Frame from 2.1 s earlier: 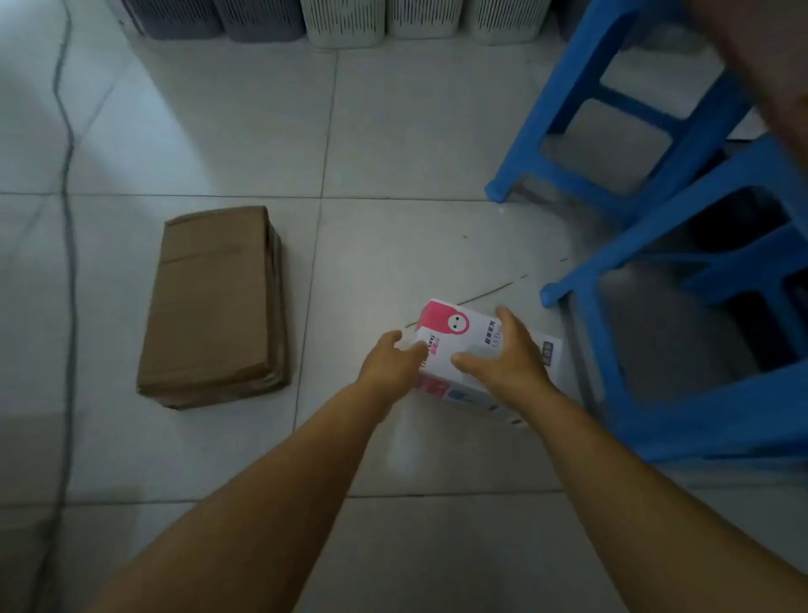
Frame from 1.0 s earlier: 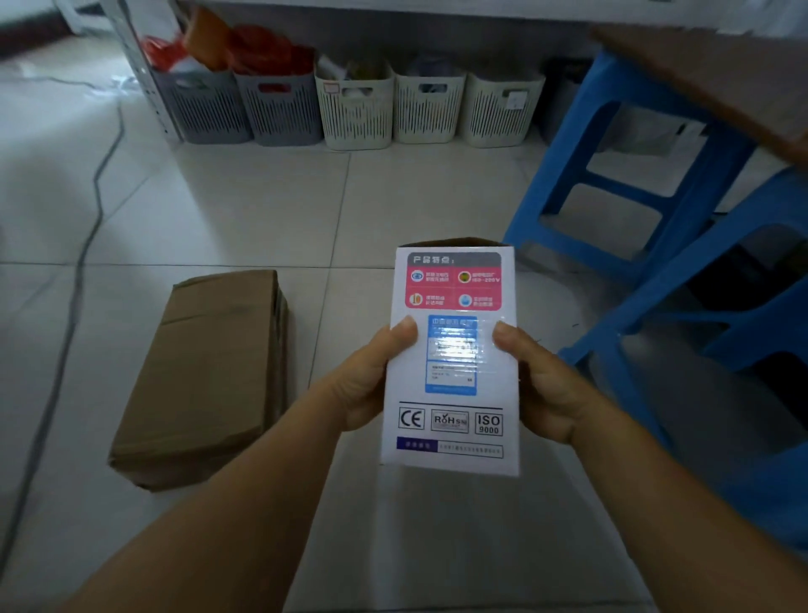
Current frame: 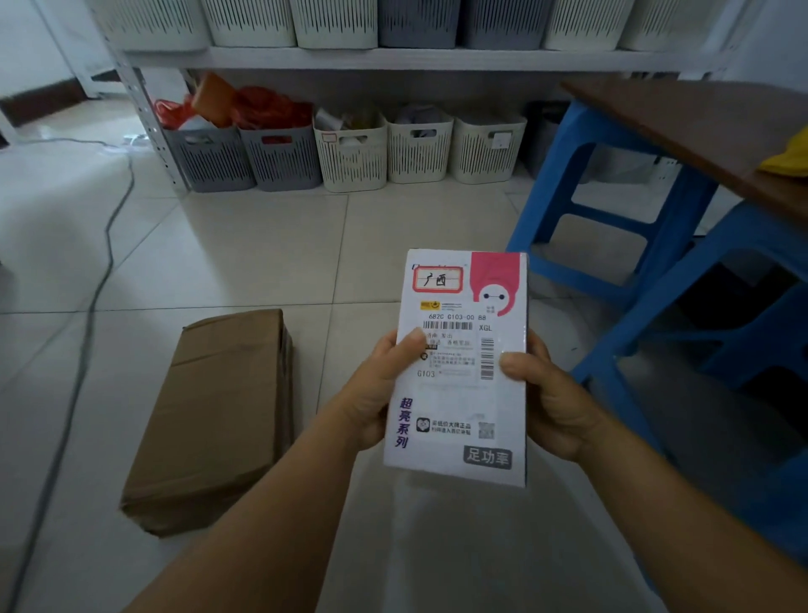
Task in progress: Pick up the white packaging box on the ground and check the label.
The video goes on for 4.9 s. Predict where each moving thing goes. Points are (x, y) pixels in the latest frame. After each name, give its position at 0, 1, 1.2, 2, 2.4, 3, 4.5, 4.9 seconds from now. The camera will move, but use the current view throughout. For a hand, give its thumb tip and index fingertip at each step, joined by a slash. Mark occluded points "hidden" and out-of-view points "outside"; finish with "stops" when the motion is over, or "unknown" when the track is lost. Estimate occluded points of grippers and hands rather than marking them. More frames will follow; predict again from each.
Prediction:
white and pink packaging box: (460, 364) (447, 344) (446, 340) (440, 331) (442, 330) (442, 330) (429, 322) (460, 200)
left hand: (448, 344)/(442, 339) (420, 336)/(410, 317) (425, 335)/(410, 316) (410, 325)/(402, 312) (412, 327)/(403, 312) (421, 321)/(406, 309) (412, 330)/(389, 324) (419, 185)/(373, 227)
right hand: (481, 370)/(485, 324) (469, 339)/(480, 270) (463, 332)/(477, 266) (430, 370)/(426, 324) (435, 364)/(436, 317) (436, 374)/(430, 337) (472, 323)/(453, 313) (535, 210)/(493, 210)

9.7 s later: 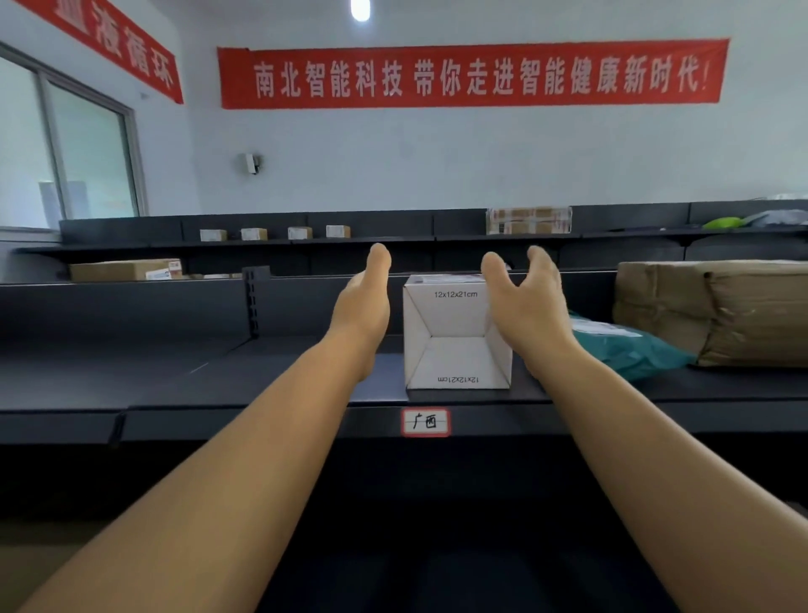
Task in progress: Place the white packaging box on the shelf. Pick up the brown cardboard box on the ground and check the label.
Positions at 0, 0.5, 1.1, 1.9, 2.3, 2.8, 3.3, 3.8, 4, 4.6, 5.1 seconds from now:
left hand: (382, 246)/(378, 268) (151, 299)/(187, 291) outside unknown
right hand: (490, 253)/(531, 242) (289, 275)/(315, 262) outside unknown

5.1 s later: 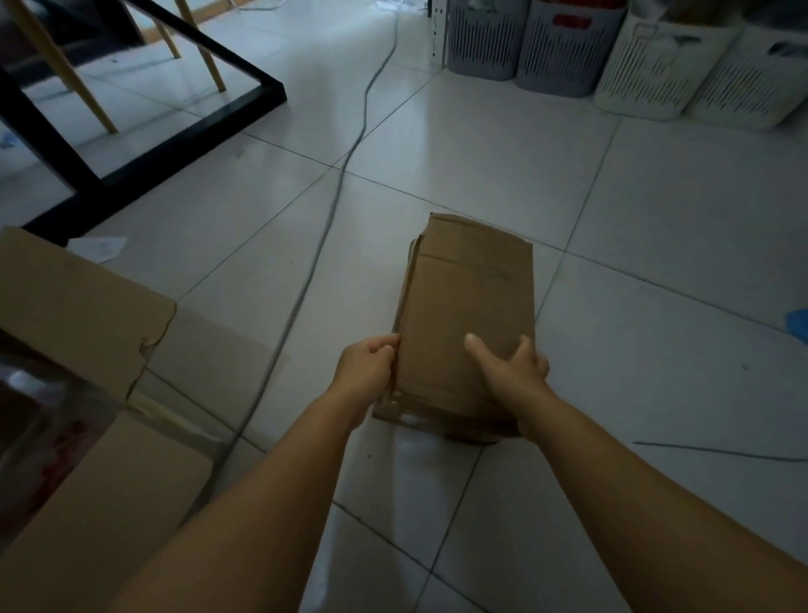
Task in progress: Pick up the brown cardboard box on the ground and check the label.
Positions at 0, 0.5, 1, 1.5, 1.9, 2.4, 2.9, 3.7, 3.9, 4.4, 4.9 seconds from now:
brown cardboard box with scribbled label: (462, 326) (490, 330) (507, 337) (497, 297) (497, 263) (493, 235) (487, 228) (485, 220) (485, 220) (476, 220) (469, 219)
left hand: (387, 351)/(408, 338) (459, 305)/(459, 304) (451, 305)/(448, 295) (452, 320)/(449, 320) (455, 310)/(413, 271) (445, 288)/(411, 253) (435, 291)/(413, 251) (431, 285)/(404, 246) (431, 286)/(406, 248) (427, 286)/(395, 251) (426, 286)/(392, 251)
right hand: (467, 334)/(523, 337) (465, 301)/(529, 292) (530, 336)/(568, 303) (581, 336)/(547, 287) (568, 281)/(619, 212) (461, 318)/(474, 244) (474, 323)/(488, 255) (460, 334)/(464, 276) (466, 333)/(469, 275) (484, 328)/(486, 273) (517, 303)/(521, 256)

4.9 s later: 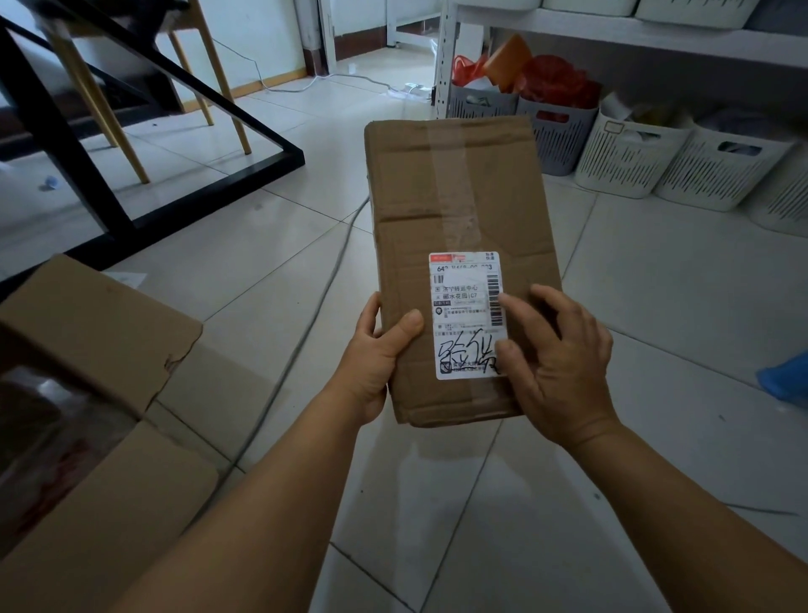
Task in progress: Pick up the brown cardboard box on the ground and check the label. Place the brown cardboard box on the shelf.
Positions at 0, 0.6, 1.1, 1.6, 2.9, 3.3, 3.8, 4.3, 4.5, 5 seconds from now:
brown cardboard box with scribbled label: (463, 269) (469, 287) (490, 261) hidden hidden hidden hidden hidden hidden hidden
left hand: (425, 319)/(396, 292) (419, 315)/(392, 328) (421, 261)/(412, 282) unknown
right hand: (503, 336)/(507, 298) (559, 304)/(531, 314) (592, 292)/(553, 285) unknown

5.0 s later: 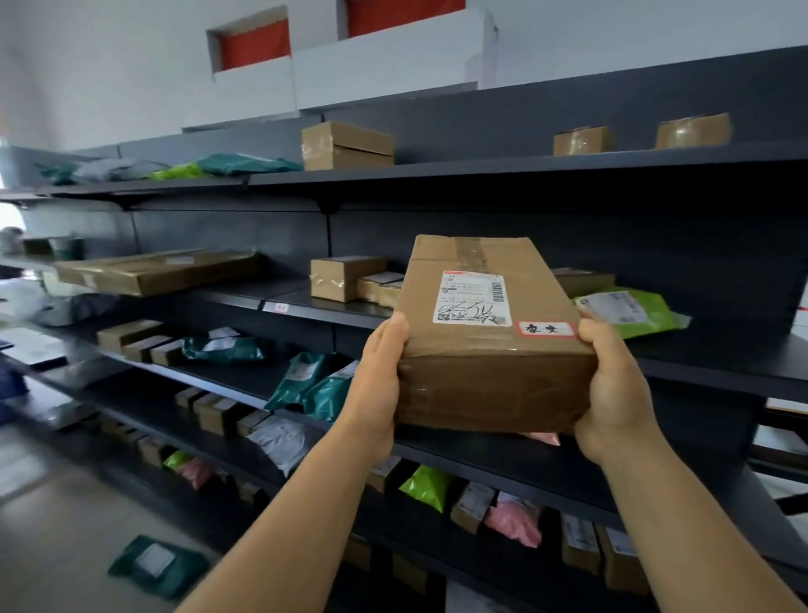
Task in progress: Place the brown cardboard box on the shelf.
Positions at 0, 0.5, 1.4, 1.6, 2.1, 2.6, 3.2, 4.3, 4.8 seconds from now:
brown cardboard box with scribbled label: (490, 334) (430, 312) (202, 279) (194, 278) (225, 256) (248, 258) (278, 261) (286, 272) (286, 272)
left hand: (407, 313)/(418, 321) (377, 318)/(370, 307) (140, 277)/(143, 282) (129, 268)/(139, 277) (183, 238)/(189, 250) (213, 243)/(216, 251) (250, 244)/(253, 251) (274, 265)/(264, 255) (279, 264)/(264, 258)
right hand: (576, 324)/(557, 305) (493, 299)/(478, 285) (244, 254)/(253, 259) (233, 257)/(247, 255) (264, 227)/(257, 240) (292, 264)/(307, 242) (329, 265)/(337, 263) (328, 260)/(342, 260) (324, 254)/(341, 254)

